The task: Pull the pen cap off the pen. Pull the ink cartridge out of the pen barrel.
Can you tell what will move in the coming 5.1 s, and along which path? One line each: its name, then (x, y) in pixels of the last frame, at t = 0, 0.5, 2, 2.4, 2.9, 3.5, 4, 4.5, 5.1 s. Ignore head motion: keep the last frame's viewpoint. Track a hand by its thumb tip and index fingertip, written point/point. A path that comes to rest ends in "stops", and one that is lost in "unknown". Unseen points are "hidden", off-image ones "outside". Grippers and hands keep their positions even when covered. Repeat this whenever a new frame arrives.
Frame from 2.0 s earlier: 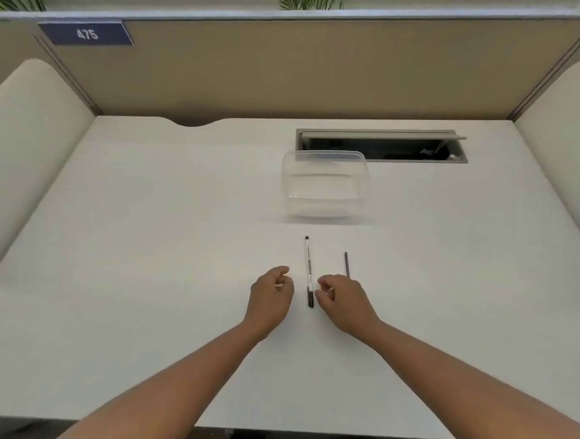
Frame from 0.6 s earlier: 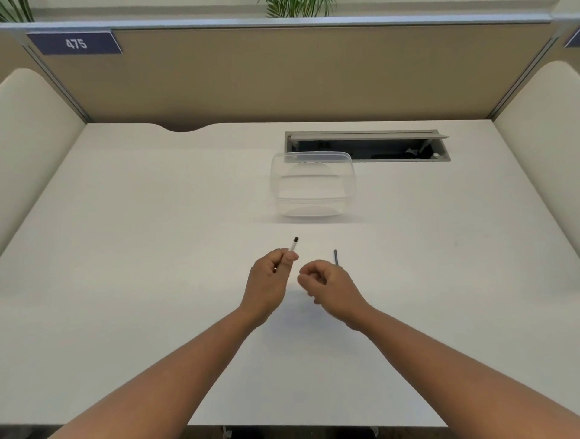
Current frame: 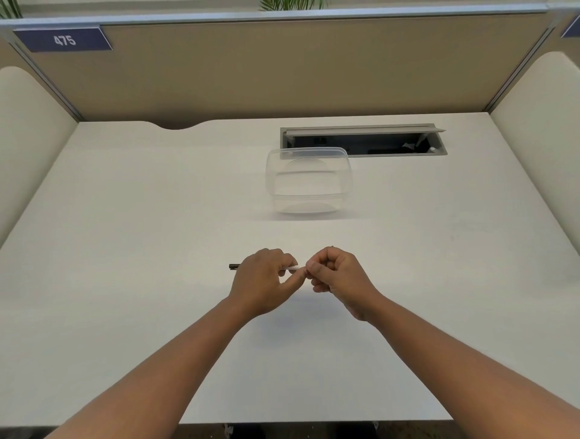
white pen with black cap: (271, 268) (272, 270) (336, 273) (338, 272) (344, 283) (344, 279) (343, 287) (343, 280) (320, 269)
left hand: (304, 268)/(293, 275) (306, 267)/(311, 265) (290, 269)/(302, 275) (296, 273)/(300, 288) (300, 281)/(293, 288) (299, 279)/(290, 284) (301, 282)/(287, 288) (301, 269)/(291, 279) (305, 250)/(305, 253)
right hand: (310, 265)/(310, 270) (313, 269)/(315, 269) (312, 269)/(317, 275) (305, 269)/(317, 277) (310, 279)/(322, 292) (307, 276)/(319, 289) (317, 286)/(315, 296) (307, 271)/(317, 284) (312, 266)/(300, 266)

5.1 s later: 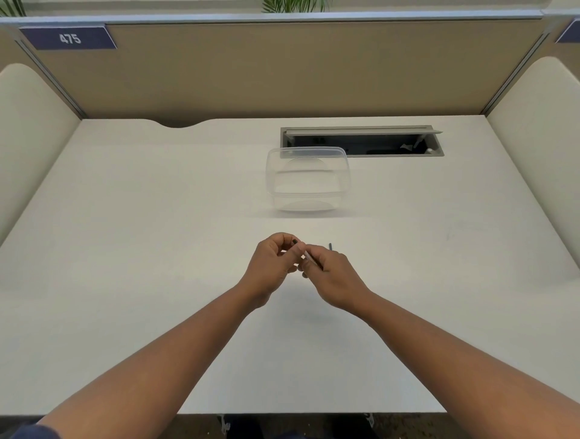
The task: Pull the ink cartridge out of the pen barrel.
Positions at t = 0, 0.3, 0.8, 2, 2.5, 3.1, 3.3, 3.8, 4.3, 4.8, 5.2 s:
white pen with black cap: (317, 264) (300, 270) (275, 257) (275, 260) (276, 259) (277, 261) (277, 262) (278, 264) (280, 265) (277, 267) (274, 266)
short black pen end plug: (295, 242) hidden hidden hidden hidden hidden hidden hidden hidden (324, 269) (325, 267)
left hand: (302, 245)/(302, 248) (303, 240)/(306, 240) (308, 261)/(307, 258) (308, 265)/(311, 264) (311, 263)/(312, 263) (313, 264)/(313, 264) (311, 266)/(312, 266) (313, 268)/(314, 267) (317, 267)/(314, 272) (313, 268)/(308, 275) (310, 266)/(313, 270)
right hand: (309, 261)/(297, 261) (318, 236)/(313, 249) (314, 254)/(316, 261) (317, 262)/(319, 264) (317, 259)/(319, 262) (317, 267)/(318, 267) (319, 260)/(317, 270) (319, 265)/(320, 269) (324, 270)/(324, 271) (327, 272)/(326, 273) (333, 270)/(324, 269)

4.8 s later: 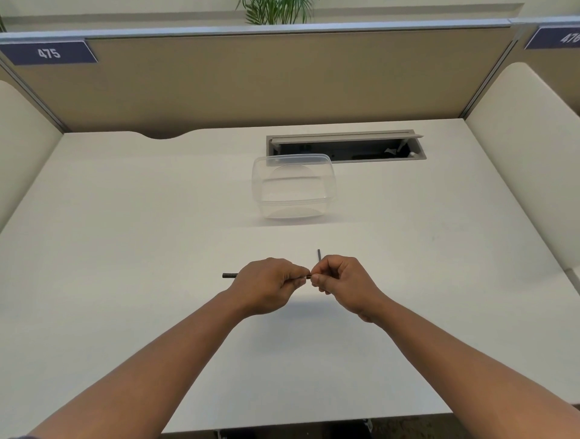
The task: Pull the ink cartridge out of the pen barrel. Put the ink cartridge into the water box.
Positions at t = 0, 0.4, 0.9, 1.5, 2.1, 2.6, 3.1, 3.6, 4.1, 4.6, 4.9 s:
white pen with black cap: (265, 276) (262, 276) (261, 275) (266, 271) (267, 270) (266, 279) (303, 258) (317, 245) (317, 242) (304, 246) (309, 248)
short black pen end plug: (311, 276) (312, 275) (339, 262) (340, 260) stops
left hand: (301, 275)/(296, 283) (298, 274)/(301, 278) (293, 262)/(294, 269) (285, 247)/(289, 256) (285, 246)/(291, 252) (281, 250)/(289, 252) (281, 247)/(285, 246) (297, 266)/(292, 265) (268, 303)/(270, 244) (262, 307)/(271, 248) (262, 307)/(271, 248)
right hand: (315, 279)/(314, 280) (321, 277)/(312, 276) (345, 268)/(343, 269) (343, 268)/(343, 268) (341, 268)/(343, 269) (341, 268)/(343, 262) (303, 275)/(303, 260) (308, 249)/(306, 249) (311, 248)/(309, 246) (302, 253)/(305, 256) (310, 253)/(307, 257)

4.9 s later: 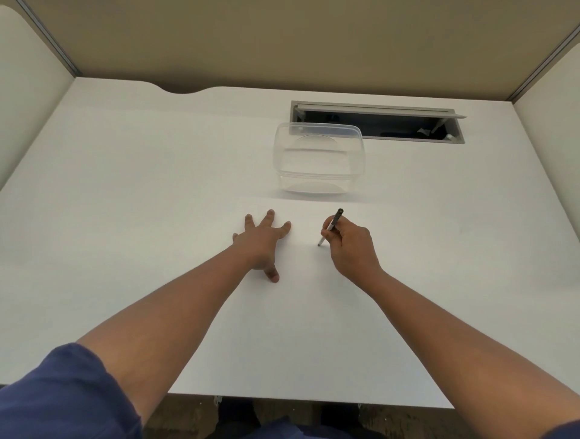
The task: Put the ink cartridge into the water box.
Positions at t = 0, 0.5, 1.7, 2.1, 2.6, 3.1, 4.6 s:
white pen with black cap: (331, 227) (335, 229) (329, 229) (296, 216) (290, 225) (287, 240) (273, 238)
black ink cartridge: hidden hidden hidden (321, 252) (325, 254) (328, 255) (331, 241)
left hand: (274, 282)/(288, 222) (275, 282)/(287, 222) (322, 246)/(326, 251) (318, 244)/(318, 240) (320, 247)/(316, 250) (303, 254)/(309, 245) (289, 238)/(297, 238)
right hand: (331, 233)/(327, 236) (333, 234)/(330, 235) (327, 236)/(326, 233) (326, 252)/(324, 240) (322, 253)/(324, 262) (325, 254)/(327, 260) (333, 239)/(331, 242)

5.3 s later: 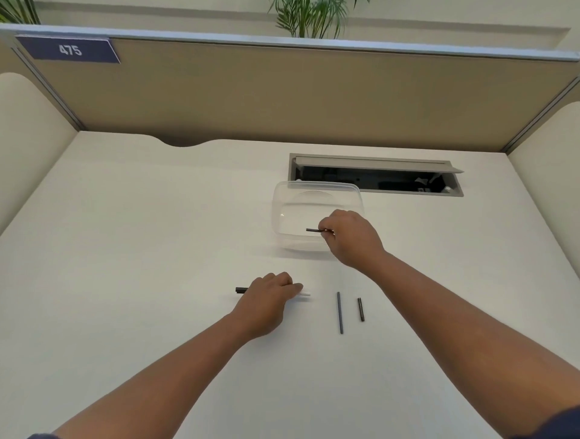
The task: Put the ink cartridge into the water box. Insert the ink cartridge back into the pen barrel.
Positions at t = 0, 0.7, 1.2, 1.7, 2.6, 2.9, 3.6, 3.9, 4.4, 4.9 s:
white pen with black cap: (273, 292) (276, 281) (277, 281) (276, 281) (274, 322) (275, 330) (277, 338) (277, 340) (279, 346) (282, 347)
long blue-gray ink cartridge: (340, 313) (340, 313) (340, 313) (340, 313) (341, 316) (336, 316) (337, 309) (342, 300) (333, 307) hidden
left hand: (276, 294)/(299, 283) (282, 282)/(298, 277) (284, 281)/(299, 276) (284, 280)/(300, 276) (287, 320)/(298, 313) (286, 325)/(298, 317) (288, 329)/(300, 321) (290, 331)/(300, 324) (294, 335)/(304, 329) (295, 333)/(303, 325)
right hand: (326, 229)/(323, 234) (320, 233)/(313, 235) (318, 234)/(312, 232) (316, 223)/(313, 223) (343, 315)/(346, 317) (343, 322)/(342, 323) (340, 318)/(336, 309) (338, 305)/(337, 303) (329, 310)/(330, 309) (320, 328)/(322, 314)

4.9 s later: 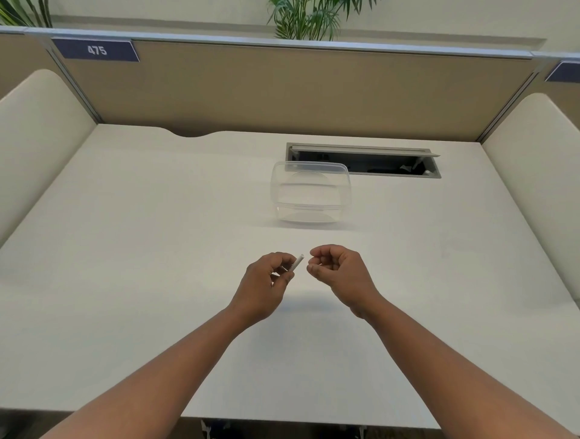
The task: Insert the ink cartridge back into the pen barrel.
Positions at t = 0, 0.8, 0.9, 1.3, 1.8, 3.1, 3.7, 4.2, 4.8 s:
white pen with black cap: (279, 283) (280, 282) (279, 282) (278, 281) (279, 279) (277, 270) stops
short black pen end plug: hidden (349, 268) (349, 268) (349, 267) (335, 254) (321, 262) (318, 265) hidden hidden
left hand: (290, 273)/(297, 265) (288, 272)/(293, 268) (287, 271)/(293, 268) (286, 270)/(292, 265) (287, 268)/(293, 262) (288, 269)/(302, 261) (301, 269)/(308, 270) (304, 268)/(307, 273) (304, 266)/(306, 276)
right hand: (311, 267)/(312, 257) (350, 281)/(352, 273) (349, 280)/(352, 274) (350, 277)/(352, 279) (343, 265)/(344, 265) (322, 263)/(314, 264) (320, 268)/(314, 267) (320, 265)/(320, 278) (322, 268)/(319, 271)

